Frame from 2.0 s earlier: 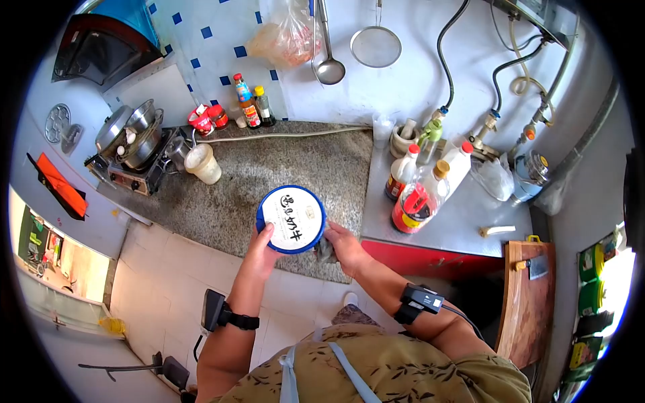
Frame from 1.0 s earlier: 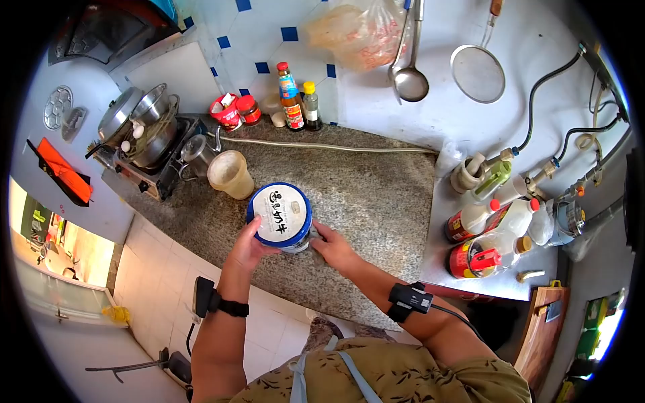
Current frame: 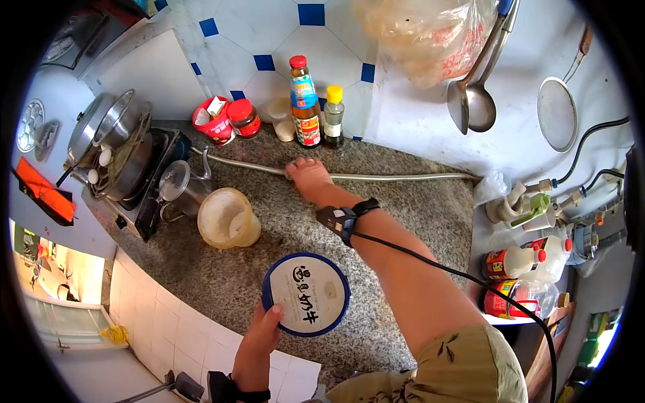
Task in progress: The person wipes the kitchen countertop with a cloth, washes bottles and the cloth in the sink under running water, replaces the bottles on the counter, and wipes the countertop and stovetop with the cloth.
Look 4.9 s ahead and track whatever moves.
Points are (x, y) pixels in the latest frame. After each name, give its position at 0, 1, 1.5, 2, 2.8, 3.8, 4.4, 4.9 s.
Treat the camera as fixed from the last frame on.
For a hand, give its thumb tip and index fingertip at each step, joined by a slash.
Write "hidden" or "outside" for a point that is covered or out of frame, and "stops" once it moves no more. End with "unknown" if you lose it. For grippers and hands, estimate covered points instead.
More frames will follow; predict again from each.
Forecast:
white tub with blue-rimmed lid: (306, 294) (323, 287) (317, 289) (314, 289) (321, 284) (340, 289) (354, 254) (373, 266)
grey-green cleaning cloth: (290, 173) (449, 181) (412, 187) (348, 151) (428, 166) (464, 210) (454, 311) (549, 309)
left hand: (278, 307)/(285, 285) (278, 297)/(289, 277) (277, 297)/(290, 282) (277, 302)/(291, 283) (279, 295)/(291, 277) (288, 294)/(303, 277) (301, 270)/(323, 255) (481, 325)/(482, 313)
right hand: (301, 180)/(291, 169) (436, 192)/(445, 182) (424, 205)/(418, 195) (346, 166)/(345, 162) (439, 163)/(435, 156) (461, 228)/(468, 217) (457, 333)/(460, 323) (543, 318)/(552, 310)

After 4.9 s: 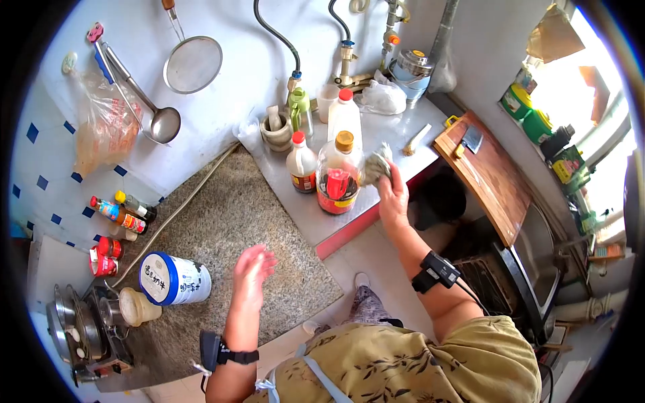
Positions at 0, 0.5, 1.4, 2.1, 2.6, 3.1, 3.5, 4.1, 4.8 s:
grey-green cleaning cloth: (376, 166) (382, 165) (464, 176) (553, 248) (567, 245) (562, 256) (572, 256) (556, 263) (557, 249)
large clear bottle with gold cap and red handle: (339, 176) (348, 168) (444, 199) (564, 234) (575, 243) (569, 247) (565, 247) (565, 253) (566, 230)
left hand: (261, 256)/(263, 246) (352, 172)/(349, 172) (451, 198)/(450, 202) (569, 225)/(568, 232) (582, 234)/(580, 238) (576, 245)/(573, 248) (569, 249)/(565, 250) (572, 260)/(571, 259) (572, 219)/(570, 226)
right hand: (380, 177)/(382, 162) (386, 182)/(385, 167) (468, 187)/(461, 177) (557, 251)/(559, 245) (569, 249)/(574, 240) (564, 255)/(567, 247) (571, 260)/(573, 258) (559, 260)/(559, 258) (556, 251)/(557, 247)

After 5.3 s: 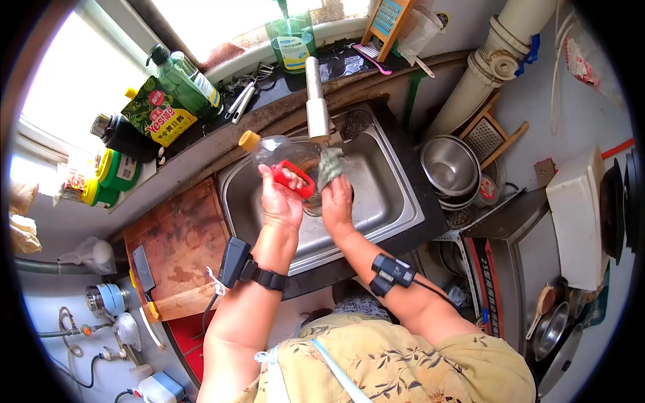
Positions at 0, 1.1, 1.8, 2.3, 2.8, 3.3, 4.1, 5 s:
grey-green cleaning cloth: (330, 166) (331, 197) (344, 166) (308, 230) (344, 226) (326, 245) (252, 313) (248, 325)
large clear bottle with gold cap and red handle: (286, 166) (273, 196) (217, 250) (224, 258) (232, 266) (193, 383) (175, 389) (154, 372)
white plastic jug with red cap: (159, 389) (159, 389) (159, 389) (159, 389) (159, 389) (159, 389) (159, 389) outside
left hand: (257, 165)/(284, 173) (230, 195)/(253, 223) (171, 271)/(200, 287) (170, 277)/(189, 274) (179, 324)/(201, 327) outside (172, 399)/(174, 395) outside
right hand: (326, 186)/(327, 173) (335, 183)/(328, 185) (341, 142)/(333, 148) (302, 221)/(299, 220) (338, 206)/(339, 221) (323, 240)/(320, 236) (243, 311)/(242, 305) (241, 322)/(240, 317)

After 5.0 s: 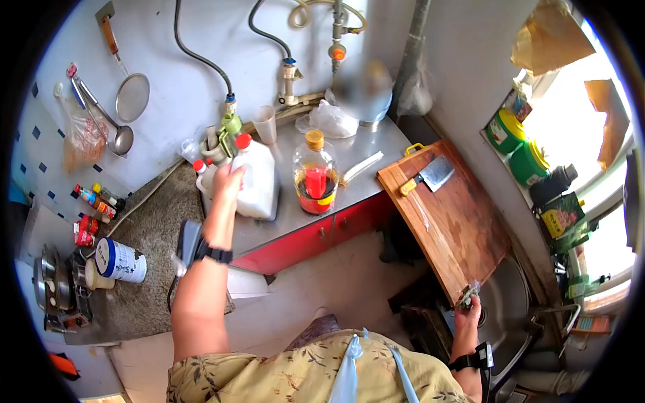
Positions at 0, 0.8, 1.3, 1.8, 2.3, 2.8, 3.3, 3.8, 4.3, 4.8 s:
grey-green cleaning cloth: (468, 297) (509, 317) (539, 316) (516, 339) (518, 342) (515, 350) (510, 348) (524, 332) (521, 333) (526, 325)
white plastic jug with red cap: (256, 179) (512, 280) (541, 305) (530, 311) (533, 317) (528, 325) (527, 324) (526, 308) (527, 310) (536, 319)
left hand: (240, 169)/(242, 174) (525, 272)/(522, 272) (554, 290)/(551, 295) (554, 296)/(551, 302) (559, 302)/(554, 306) (547, 310)/(550, 306) (549, 316)/(548, 314) (541, 305)/(540, 302) (540, 316)/(544, 311) (541, 322)/(545, 318)
right hand: (473, 293)/(471, 288) (520, 311)/(515, 311) (541, 315)/(547, 309) (523, 335)/(523, 329) (531, 338)/(524, 329) (528, 345)/(520, 338) (522, 344)/(515, 336) (532, 326)/(527, 320) (529, 323)/(526, 318) unknown

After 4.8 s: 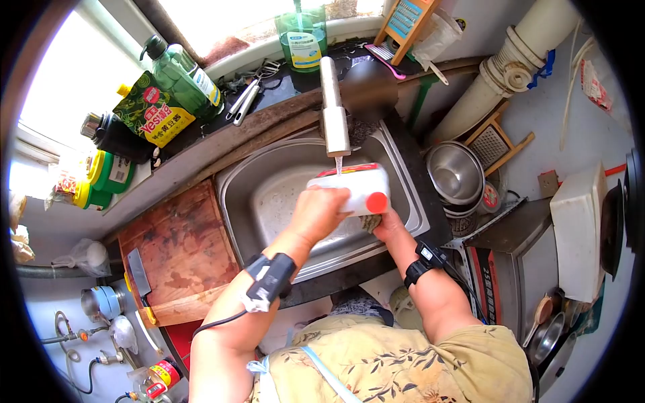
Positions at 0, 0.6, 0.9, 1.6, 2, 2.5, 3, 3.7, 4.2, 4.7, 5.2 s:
grey-green cleaning cloth: (359, 199) (349, 176) (350, 157) (324, 222) (352, 221) (288, 289) (277, 308) (249, 322) (249, 320) (200, 355) (300, 261)
white plastic jug with red cap: (350, 189) (259, 232) (242, 248) (215, 346) outside outside outside outside stops
small sauce bottle with red cap and red label: outside outside outside outside outside outside outside outside outside (205, 350) (256, 259)
left hand: (346, 211)/(341, 202) (232, 243)/(234, 250) (216, 266)/(218, 271) (206, 371)/(211, 368) outside outside outside outside outside (187, 356)/(194, 358) (220, 272)/(229, 283)

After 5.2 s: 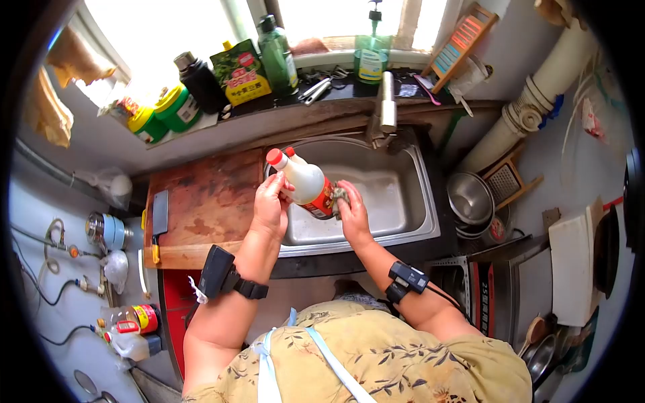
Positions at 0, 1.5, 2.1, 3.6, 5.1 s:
grey-green cleaning cloth: (340, 197) (411, 183) (400, 180) hidden (362, 194)
small sauce bottle with red cap and red label: (304, 185) (384, 165) (362, 157) (363, 172) (265, 209)
left hand: (280, 172)/(285, 182) (376, 127)/(379, 136) (356, 135)/(357, 133) (364, 162)/(364, 155) (241, 199)/(243, 205)
right hand: (339, 203)/(338, 185) (412, 178)/(408, 169) (405, 159)/(392, 159) (392, 149)/(375, 154) (361, 187)/(359, 181)

